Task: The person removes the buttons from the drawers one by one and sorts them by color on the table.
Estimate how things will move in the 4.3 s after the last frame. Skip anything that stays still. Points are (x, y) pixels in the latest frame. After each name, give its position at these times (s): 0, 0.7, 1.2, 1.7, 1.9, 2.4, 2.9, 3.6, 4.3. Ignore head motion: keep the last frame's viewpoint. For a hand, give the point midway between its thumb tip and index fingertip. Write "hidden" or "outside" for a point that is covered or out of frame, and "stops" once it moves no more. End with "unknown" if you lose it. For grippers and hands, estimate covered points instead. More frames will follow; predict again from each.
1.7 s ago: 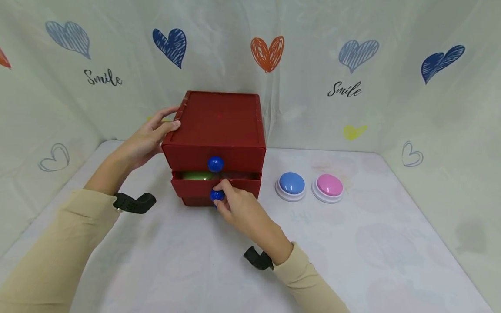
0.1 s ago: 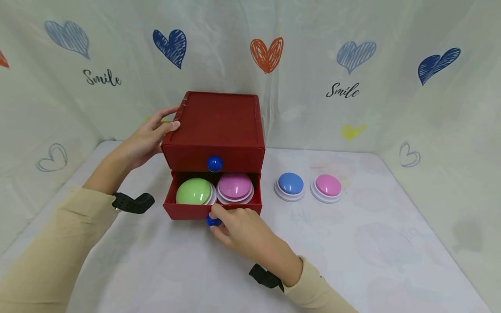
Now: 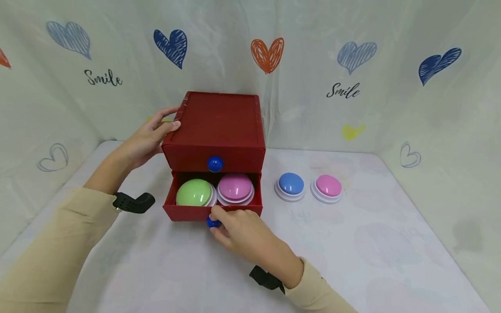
red drawer with blue knob: (213, 204) (211, 213) (211, 215) stops
green button with white base: (196, 194) (196, 194) (196, 194) (196, 194) (196, 194) (196, 194) (196, 194) (196, 194) (195, 211)
right hand: (210, 232) (207, 246) (208, 249) (208, 251) (207, 249) (210, 217) (194, 210) (191, 212) (185, 216)

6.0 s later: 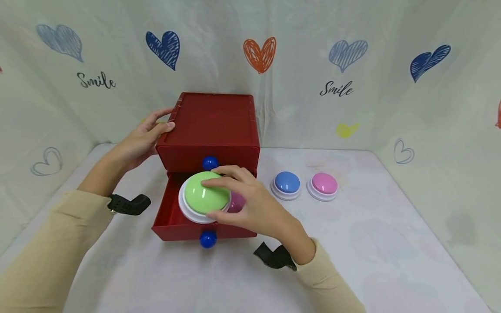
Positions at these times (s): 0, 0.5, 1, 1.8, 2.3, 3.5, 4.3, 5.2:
green button with white base: (204, 197) (248, 193) (296, 169) (341, 159) (349, 169) (358, 184) stops
right hand: (203, 203) (247, 198) (297, 172) (343, 158) (350, 166) (361, 181) (362, 184) (363, 179)

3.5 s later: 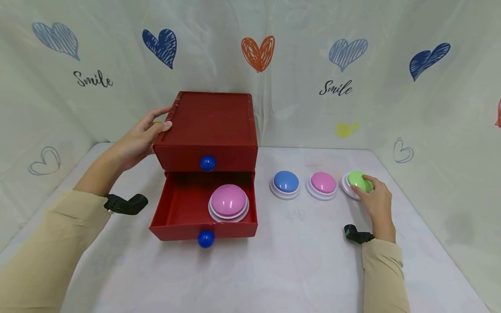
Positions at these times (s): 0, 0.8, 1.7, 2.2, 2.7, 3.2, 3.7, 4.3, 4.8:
right hand: (361, 181) (361, 184) (362, 179) (351, 167) (322, 164) (283, 180) (252, 196) (235, 202) (229, 205)

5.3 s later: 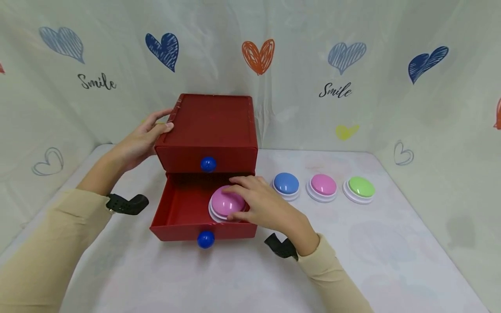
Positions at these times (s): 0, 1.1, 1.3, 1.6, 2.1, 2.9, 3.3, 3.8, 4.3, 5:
pink button with white base: (229, 203) (229, 203) (228, 202) (227, 198) (233, 192) (249, 191) (260, 190) (275, 192) (287, 191) (307, 198)
right hand: (223, 207) (221, 207) (221, 206) (218, 201) (224, 195) (241, 193) (253, 193) (271, 194) (284, 193) (305, 198)

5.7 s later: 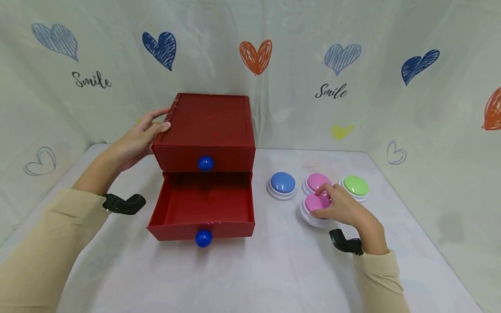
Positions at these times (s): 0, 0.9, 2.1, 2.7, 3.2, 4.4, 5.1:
pink button with white base: (318, 209) (325, 214) (326, 216) stops
right hand: (314, 206) (322, 212) (322, 216) (323, 217) (321, 205) (251, 224) (206, 250)

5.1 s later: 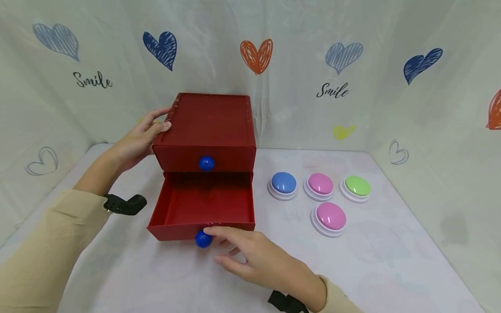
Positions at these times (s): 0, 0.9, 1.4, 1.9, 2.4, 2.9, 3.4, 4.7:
red drawer with blue knob: (204, 217) (204, 217) (205, 213) (205, 211) (203, 211) (206, 199) (208, 193) (209, 183)
right hand: (206, 250) (197, 247) (197, 240) (197, 237) (196, 236) (199, 218) (200, 209) (204, 190)

